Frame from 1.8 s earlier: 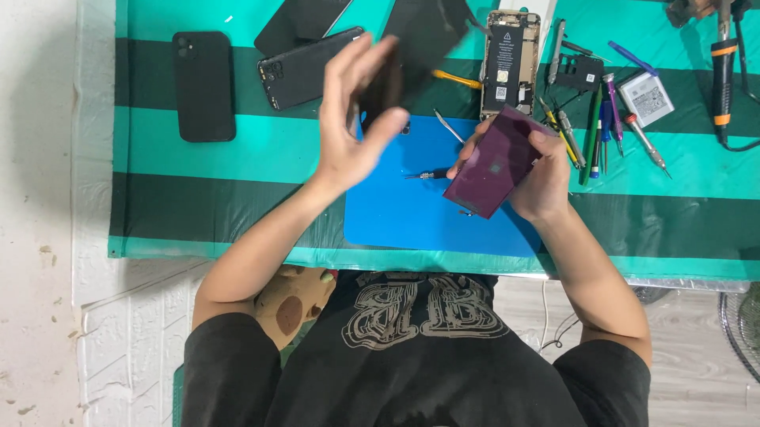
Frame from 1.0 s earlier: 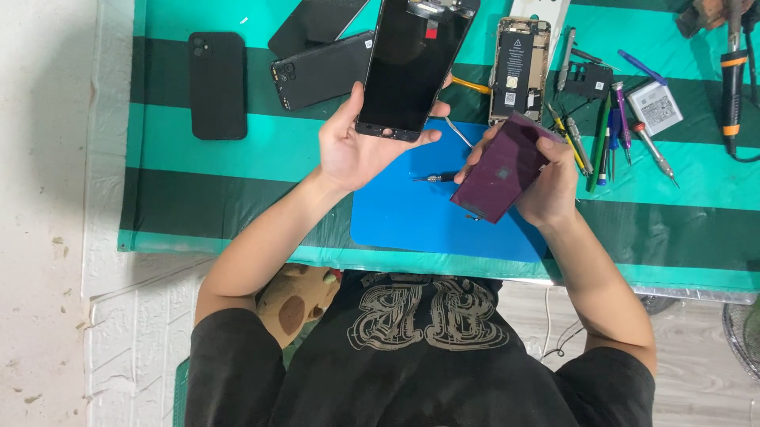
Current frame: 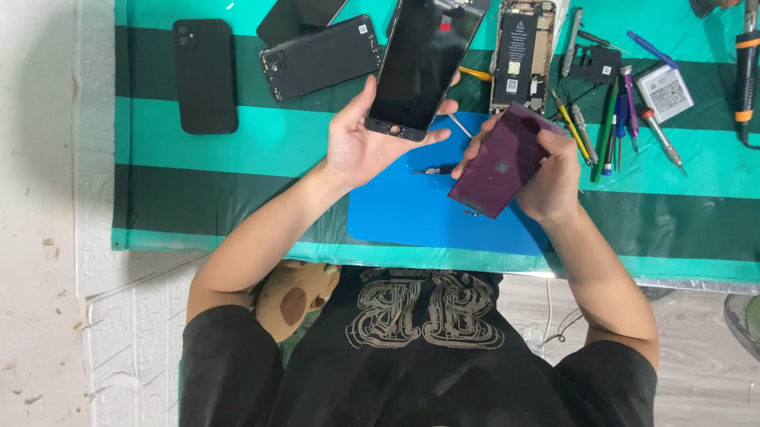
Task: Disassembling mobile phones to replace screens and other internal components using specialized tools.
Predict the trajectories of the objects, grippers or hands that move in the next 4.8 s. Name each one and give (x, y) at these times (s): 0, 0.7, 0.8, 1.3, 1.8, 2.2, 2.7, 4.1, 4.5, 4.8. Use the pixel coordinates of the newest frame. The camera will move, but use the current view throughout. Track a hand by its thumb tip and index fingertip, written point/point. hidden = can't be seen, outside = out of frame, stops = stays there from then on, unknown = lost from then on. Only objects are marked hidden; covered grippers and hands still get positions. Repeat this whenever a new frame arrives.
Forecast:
black phone screen assembly: (424, 63) (424, 64) (425, 63) (405, 50) (370, 52) (379, 60) (375, 65) stops
purple layered backlight panel with metal backing: (505, 160) (506, 160) (507, 160) (509, 158) (516, 135) (514, 133) (510, 122) (508, 118) (493, 111) (488, 111)
left hand: (373, 79)/(439, 68) (372, 78)/(440, 70) (375, 76)/(441, 68) (361, 57)/(373, 32) (330, 50)/(344, 26) (365, 54)/(367, 35) (446, 147)/(461, 131) (466, 184)/(462, 108) (447, 152)/(464, 117) (442, 160)/(461, 123)
right hand: (539, 136)/(482, 134) (543, 131)/(483, 135) (544, 131)/(484, 134) (547, 128)/(489, 127) (549, 113)/(509, 101) (513, 142)/(511, 108) (515, 139)/(522, 106) (476, 165)/(517, 100) (490, 147)/(515, 99) (470, 166)/(500, 108)

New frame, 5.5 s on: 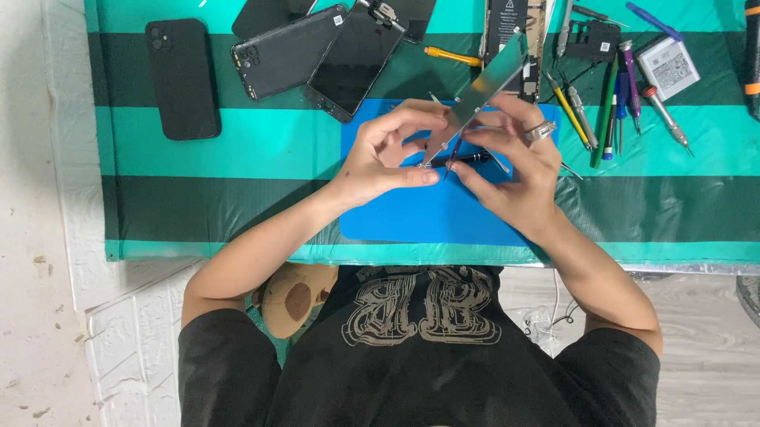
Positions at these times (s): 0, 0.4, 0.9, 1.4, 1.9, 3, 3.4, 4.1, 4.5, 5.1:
purple layered backlight panel with metal backing: (474, 101) (472, 102) (466, 64) (494, 124) (488, 125) (472, 92) (470, 93) (477, 105) (473, 110) (466, 109)
left hand: (440, 183)/(447, 123) (439, 181)/(441, 126) (421, 138)/(443, 111) (436, 159)/(442, 154) (433, 157)/(432, 160) (401, 121)/(409, 124) (401, 123)/(402, 137) (401, 112)/(412, 122) (412, 129)/(417, 123) (411, 132)/(415, 117)
right hand: (449, 159)/(467, 135) (457, 158)/(463, 154) (526, 141)/(526, 135) (587, 83)/(631, 70) (582, 82)/(643, 66) (571, 91)/(587, 88) (584, 76)/(595, 60) (537, 106)/(612, 89) (482, 125)/(552, 63) (477, 132)/(533, 75)

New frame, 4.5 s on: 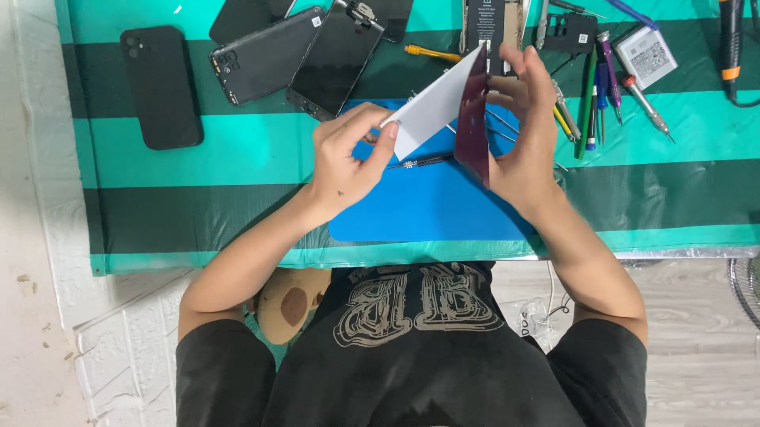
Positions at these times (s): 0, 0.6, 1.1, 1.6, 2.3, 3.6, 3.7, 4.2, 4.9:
purple layered backlight panel with metal backing: (454, 107) (447, 106) (451, 134) (414, 186) (411, 147) (430, 115) (432, 115) (436, 116) (459, 144)
left hand: (394, 128)/(400, 122) (393, 131)/(397, 116) (401, 137)/(407, 128) (409, 171)/(422, 150) (417, 177)/(389, 89) (387, 134)/(381, 97) (391, 131)/(386, 104) (395, 130)/(380, 112) (381, 123)/(363, 98)
right hand: (464, 121)/(528, 56) (460, 129)/(511, 69) (513, 137)/(474, 82) (446, 213)/(425, 155) (433, 194)/(434, 119) (425, 156)/(469, 91) (425, 151)/(476, 90) (428, 156)/(505, 97) (439, 167)/(506, 141)

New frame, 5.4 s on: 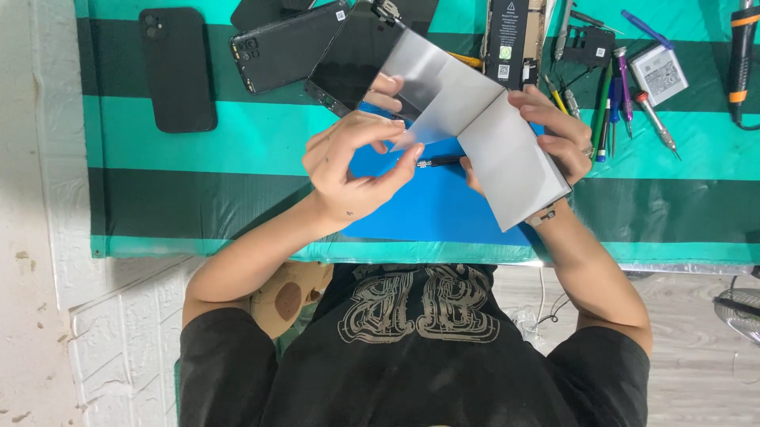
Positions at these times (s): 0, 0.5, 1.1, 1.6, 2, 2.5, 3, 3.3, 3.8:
purple layered backlight panel with metal backing: (493, 142) (477, 134) (489, 139) (487, 141) (484, 136) (493, 135) (491, 130) stops
left hand: (420, 144)/(398, 131) (457, 249)/(457, 215) (455, 186)/(460, 180) (431, 153)/(432, 150) (415, 123)/(414, 120) (407, 119)/(403, 108) (395, 95)/(399, 90) (398, 98)/(398, 84) (403, 102)/(405, 101)
right hand: (461, 169)/(544, 141) (469, 148)/(504, 152) (471, 131)/(514, 138) (475, 147)/(506, 136) (460, 144)/(516, 125) (457, 146)/(533, 114) (454, 152)/(529, 102) (459, 160)/(526, 100) (456, 158)/(520, 101)

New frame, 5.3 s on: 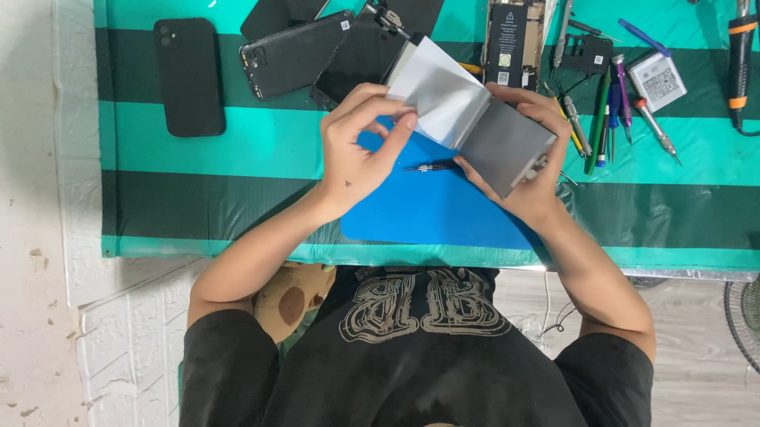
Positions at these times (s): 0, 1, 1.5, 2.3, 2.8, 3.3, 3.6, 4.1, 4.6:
purple layered backlight panel with metal backing: (488, 133) (518, 109) (526, 93) (523, 103) (524, 108) (518, 113) (507, 117) (482, 114) (454, 105)
left hand: (411, 117)/(415, 111) (400, 104)/(383, 88) (446, 162)/(451, 111) (446, 157)/(441, 107) (448, 161)/(453, 122) (443, 155)/(456, 131) (451, 161)/(456, 155) (412, 121)/(420, 119) (389, 85)/(396, 77)
right hand: (455, 150)/(520, 108) (491, 141)/(561, 82) (528, 115)/(544, 75) (505, 138)/(522, 76) (496, 147)/(517, 80) (483, 156)/(508, 80) (467, 161)/(498, 90) (493, 119)/(524, 78) (496, 122)/(511, 107)

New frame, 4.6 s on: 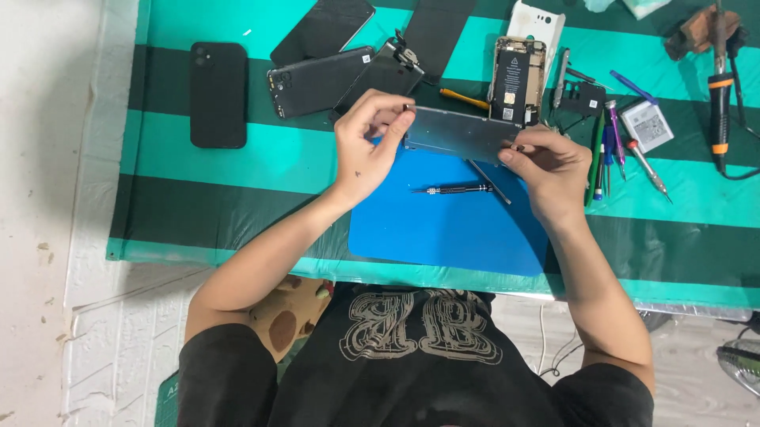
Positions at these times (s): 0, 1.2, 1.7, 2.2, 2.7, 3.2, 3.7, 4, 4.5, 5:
purple layered backlight panel with metal backing: (463, 134) (471, 126) (458, 147) (455, 148) (456, 145) (456, 144) (459, 138) (466, 165) (483, 188) (455, 203)
left hand: (407, 111)/(413, 104) (423, 127)/(415, 98) (410, 116)/(414, 101) (401, 106)/(403, 93) (413, 122)/(398, 84) (415, 122)/(407, 88) (444, 161)/(449, 150) (438, 167)/(442, 174) (446, 180)/(457, 140) (443, 168)/(451, 149)
right hand: (500, 153)/(514, 141) (502, 152)/(517, 133) (479, 169)/(481, 155) (479, 166)/(483, 157) (485, 170)/(486, 157) (488, 166)/(486, 154) (510, 163)/(495, 136) (485, 176)/(488, 156) (499, 183)/(503, 173) (469, 196)/(470, 190)

